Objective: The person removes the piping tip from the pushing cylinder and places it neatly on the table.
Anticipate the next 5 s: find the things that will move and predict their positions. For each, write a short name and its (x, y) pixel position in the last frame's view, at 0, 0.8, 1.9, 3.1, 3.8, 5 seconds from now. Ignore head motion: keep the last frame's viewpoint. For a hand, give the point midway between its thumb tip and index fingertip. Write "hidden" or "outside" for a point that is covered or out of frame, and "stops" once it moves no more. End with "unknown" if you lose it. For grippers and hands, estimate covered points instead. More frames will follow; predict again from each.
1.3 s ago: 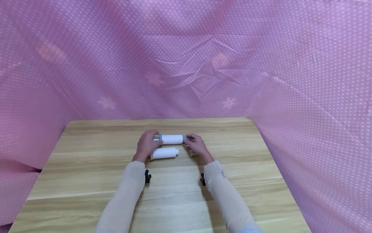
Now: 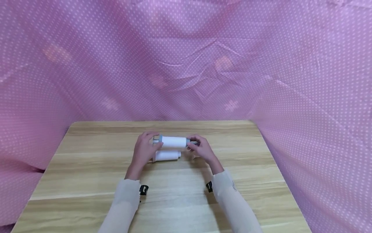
blue coupler ring: (188, 142) (192, 143) (193, 140) (195, 141) stops
long blue piping tip: (195, 142) (199, 143) (200, 140) (202, 141) (203, 142) hidden
right hand: (185, 141) (189, 142) (189, 141) (191, 141) (192, 142) (195, 139)

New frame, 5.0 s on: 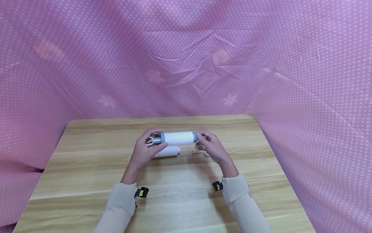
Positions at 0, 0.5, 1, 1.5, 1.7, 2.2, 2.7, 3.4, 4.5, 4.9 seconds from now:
white piping cylinder with blue collar: (176, 138) (174, 137) (175, 137) (168, 132) (164, 130) (161, 133) (164, 134) (166, 135) (163, 131) (163, 131)
left hand: (162, 138) (160, 137) (160, 137) (154, 132) (151, 128) (150, 133) (153, 133) (154, 136) (159, 125) (165, 128)

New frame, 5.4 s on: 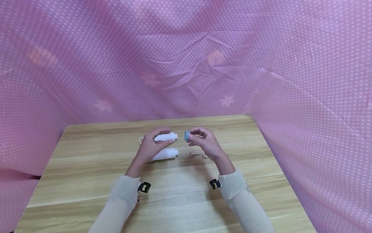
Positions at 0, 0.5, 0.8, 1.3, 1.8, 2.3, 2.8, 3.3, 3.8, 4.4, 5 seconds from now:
blue coupler ring: (187, 136) (182, 140) (183, 141) (182, 142) (181, 139) (180, 138) (179, 137) (180, 138) stops
long blue piping tip: hidden hidden hidden hidden (186, 141) (186, 139) (185, 139) (185, 139) (183, 139) (180, 140) (178, 140)
left hand: (170, 135) (180, 141) (180, 141) (180, 143) (178, 139) stops
right hand: (187, 135) (181, 139) (181, 141) (180, 142) (184, 143) (186, 141) (187, 139) stops

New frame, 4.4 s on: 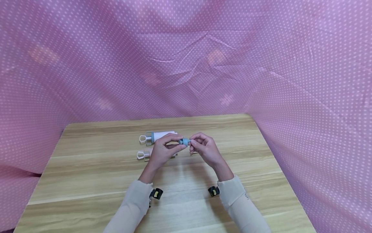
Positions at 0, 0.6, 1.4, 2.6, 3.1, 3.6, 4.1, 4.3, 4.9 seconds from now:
blue coupler ring: (185, 142) (185, 141) (186, 142) (189, 139) (190, 138) (193, 135) (197, 134) (198, 134) (201, 132)
long blue piping tip: (183, 142) (181, 142) (181, 142) (182, 142) (182, 139) (184, 134) (186, 134) stops
left hand: (181, 142) (181, 141) (182, 141) (181, 140) (180, 137) (180, 133) (181, 132) (180, 132) (184, 131)
right hand: (188, 141) (187, 141) (187, 142) (188, 138) (188, 137) (191, 134) (195, 133) (196, 133) (198, 131)

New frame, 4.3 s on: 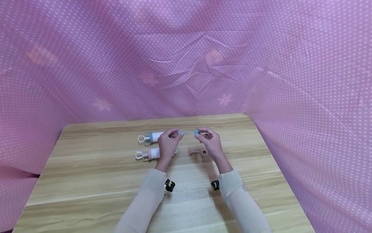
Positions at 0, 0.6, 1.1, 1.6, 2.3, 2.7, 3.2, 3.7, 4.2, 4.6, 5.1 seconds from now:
long blue piping tip: (184, 133) (186, 133) (189, 133) (190, 133) (191, 135) (190, 136) stops
left hand: (179, 131) (182, 131) (185, 131) (186, 132) (187, 133) stops

